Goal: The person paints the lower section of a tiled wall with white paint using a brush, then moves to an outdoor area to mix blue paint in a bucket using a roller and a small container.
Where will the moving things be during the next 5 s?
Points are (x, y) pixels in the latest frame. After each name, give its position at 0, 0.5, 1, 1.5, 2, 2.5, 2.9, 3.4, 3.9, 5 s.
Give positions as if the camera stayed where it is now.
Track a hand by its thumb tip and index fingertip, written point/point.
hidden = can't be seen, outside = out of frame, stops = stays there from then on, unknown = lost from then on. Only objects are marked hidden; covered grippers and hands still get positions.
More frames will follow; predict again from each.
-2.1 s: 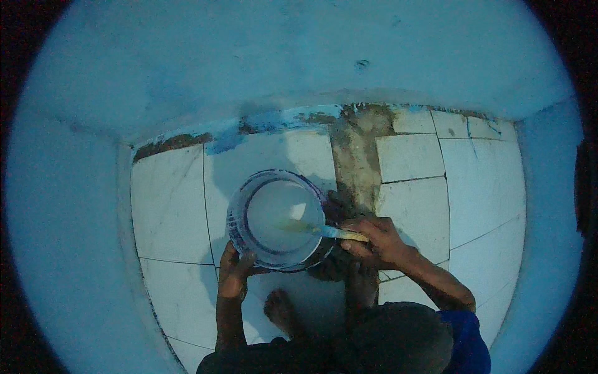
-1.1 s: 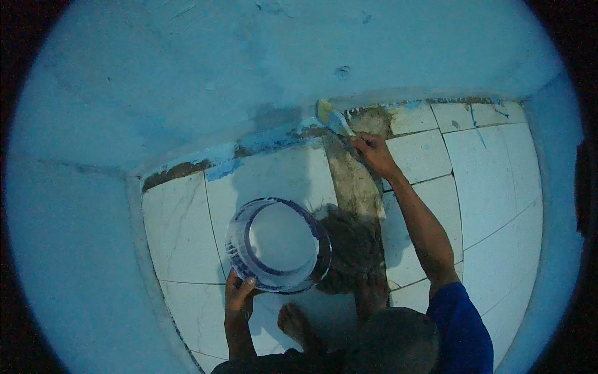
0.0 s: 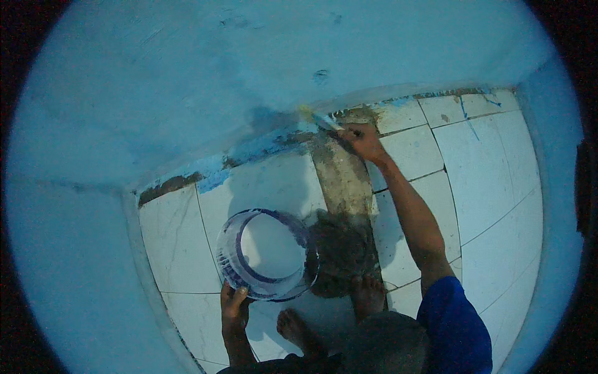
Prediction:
purple and white paint bucket: (266, 255) (262, 257) (257, 254) (256, 252) (256, 249) (247, 245) (252, 234) (300, 226) (361, 226) (367, 232)
wide blue and yellow paintbrush: (323, 122) (397, 104) (452, 106) (441, 97) (395, 113) (349, 113) (342, 176) (468, 218) (493, 130) (486, 94)
left hand: (243, 289)/(239, 269) (240, 290)/(233, 269) (235, 290)/(228, 271) (230, 286)/(226, 269) (232, 286)/(228, 271) (229, 283)/(219, 266) (241, 275)/(234, 269) (255, 261)/(262, 231) (314, 255)/(313, 222) (335, 280)/(318, 244)
right hand: (341, 133)/(343, 132) (415, 115)/(413, 121) (459, 121)/(455, 125) (437, 109)/(433, 111) (397, 133)/(396, 132) (342, 130)/(349, 126) (347, 206)/(348, 201) (471, 250)/(467, 236) (495, 145)/(488, 140) (484, 106)/(484, 101)

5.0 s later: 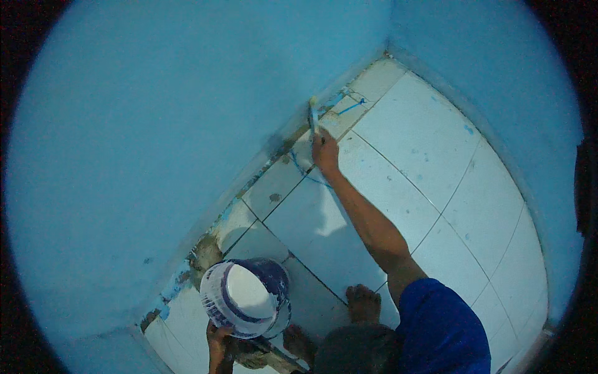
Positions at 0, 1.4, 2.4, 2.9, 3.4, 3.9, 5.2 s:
purple and white paint bucket: (245, 297) (257, 281) (302, 289) (297, 291) (293, 295) (280, 279) (256, 262)
wide blue and yellow paintbrush: (313, 120) (283, 217) (296, 305) (304, 300) (298, 302) (293, 297) (379, 63)
left hand: (227, 329)/(221, 312) (235, 311)/(230, 300) (274, 303)/(269, 295) (273, 305)/(268, 297) (270, 308)/(265, 300) (255, 300)/(254, 289) (233, 291)/(226, 283)
right hand: (314, 136)/(317, 126) (297, 245)/(296, 234) (309, 303)/(317, 300) (320, 299)/(330, 296) (318, 308)/(328, 303) (327, 326)/(322, 311) (383, 73)/(383, 73)

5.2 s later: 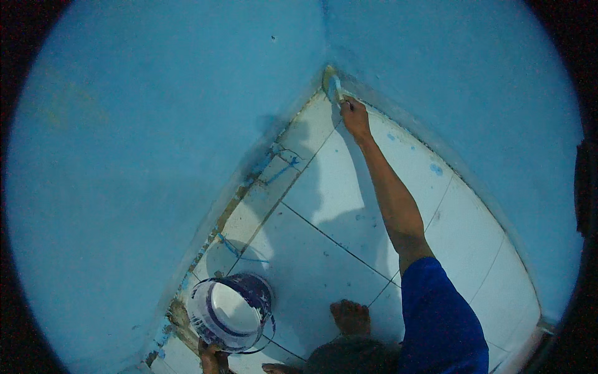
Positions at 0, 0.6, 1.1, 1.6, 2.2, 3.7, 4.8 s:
wide blue and yellow paintbrush: (335, 88) (313, 108) (343, 80) (324, 101) (312, 113) (350, 87) (376, 120)
left hand: (214, 341)/(208, 332) (222, 339)/(214, 330) (223, 338)/(214, 328) (226, 342)/(214, 328) (228, 343)/(217, 325) (227, 339)/(221, 330) (220, 334)/(217, 325)
right hand: (340, 101)/(340, 98) (324, 124)/(326, 117) (345, 96)/(348, 90) (328, 119)/(330, 112) (316, 135)/(318, 128) (352, 103)/(355, 96) (381, 139)/(384, 131)

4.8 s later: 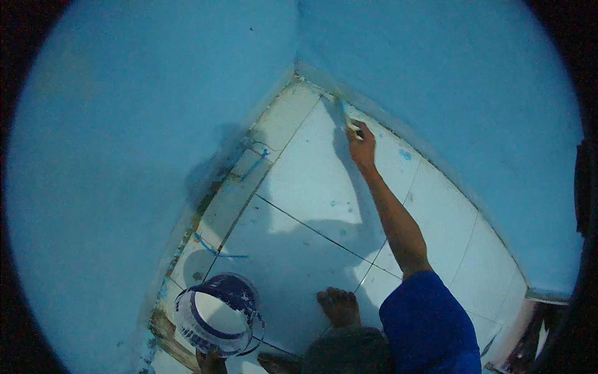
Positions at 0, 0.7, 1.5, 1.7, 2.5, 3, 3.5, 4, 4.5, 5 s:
purple and white paint bucket: (217, 315) (210, 310) (204, 307) (204, 306) (208, 302) (202, 305) stops
wide blue and yellow paintbrush: (343, 111) (421, 153) (422, 157) (461, 192) (463, 192) (466, 206) (393, 140) (390, 139) (464, 199) (481, 219)
left hand: (208, 345)/(203, 337) (205, 337)/(200, 329) (207, 322)/(201, 315) (210, 317)/(204, 310) (209, 311)/(204, 304) (209, 313)/(204, 306) (205, 321)/(200, 315) (202, 333)/(197, 326) (209, 324)/(203, 318) (218, 316)/(211, 308)
right hand: (349, 129)/(351, 121) (427, 172)/(427, 166) (433, 177)/(433, 171) (466, 209)/(465, 204) (444, 194)/(447, 194) (458, 211)/(460, 210) (383, 155)/(389, 153) (398, 157)/(397, 148) (465, 214)/(464, 209) (485, 231)/(486, 229)

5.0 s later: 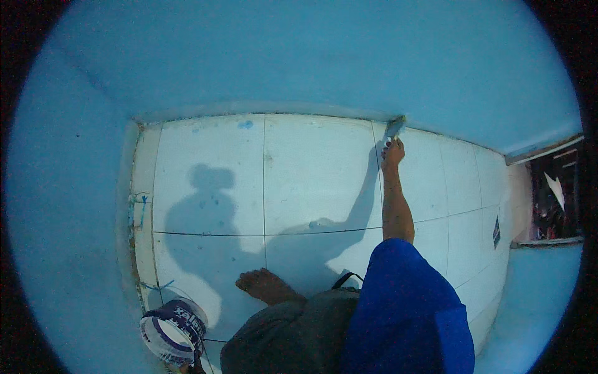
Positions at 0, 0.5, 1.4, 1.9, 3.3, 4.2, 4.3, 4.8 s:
purple and white paint bucket: (174, 330) (175, 328) (176, 331) (167, 322) (158, 308) (157, 312) stops
wide blue and yellow paintbrush: (393, 130) (347, 130) (208, 180) (199, 234) (376, 172) (316, 171) (275, 175) (188, 228)
left hand: (190, 333)/(187, 330) (185, 345)/(181, 342) (193, 358)/(190, 351) (175, 347)/(166, 338) (150, 333)/(145, 318) (153, 333)/(149, 317) (153, 333)/(149, 318) (155, 332)/(154, 319)
right hand: (404, 139)/(406, 136) (346, 145)/(351, 139) (216, 206)/(220, 188) (216, 256)/(210, 241) (368, 183)/(372, 178) (302, 186)/(312, 178) (263, 194)/(271, 184) (196, 253)/(197, 237)

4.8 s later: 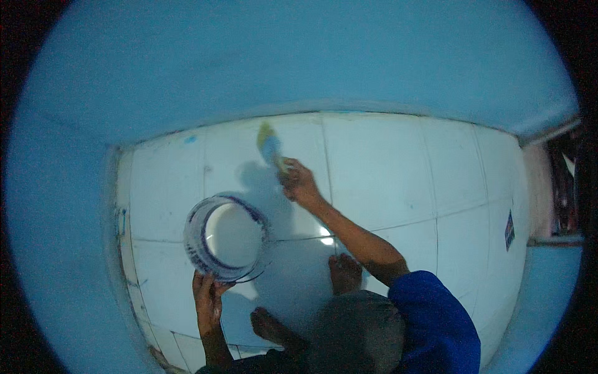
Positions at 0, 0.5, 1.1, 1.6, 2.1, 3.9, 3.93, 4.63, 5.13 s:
purple and white paint bucket: (227, 237) (226, 237) (226, 236) (203, 227) (197, 228) stops
wide blue and yellow paintbrush: (272, 151) (259, 172) (259, 166) (240, 158) (221, 186) (216, 202) (217, 199) (224, 210) (233, 208)
left hand: (212, 272)/(210, 260) (223, 261)/(221, 261) (227, 257)/(222, 260) (203, 249)/(201, 250) (199, 258)/(196, 258) (290, 318)/(270, 305) (290, 319)/(270, 306) (265, 305)/(247, 293) (260, 304)/(241, 293)
right hand: (278, 175)/(278, 163) (275, 198)/(271, 186) (271, 193)/(272, 179) (252, 182)/(251, 169) (246, 206)/(243, 196) (246, 215)/(234, 202) (246, 215)/(233, 200) (247, 221)/(253, 224) (258, 222)/(262, 221)

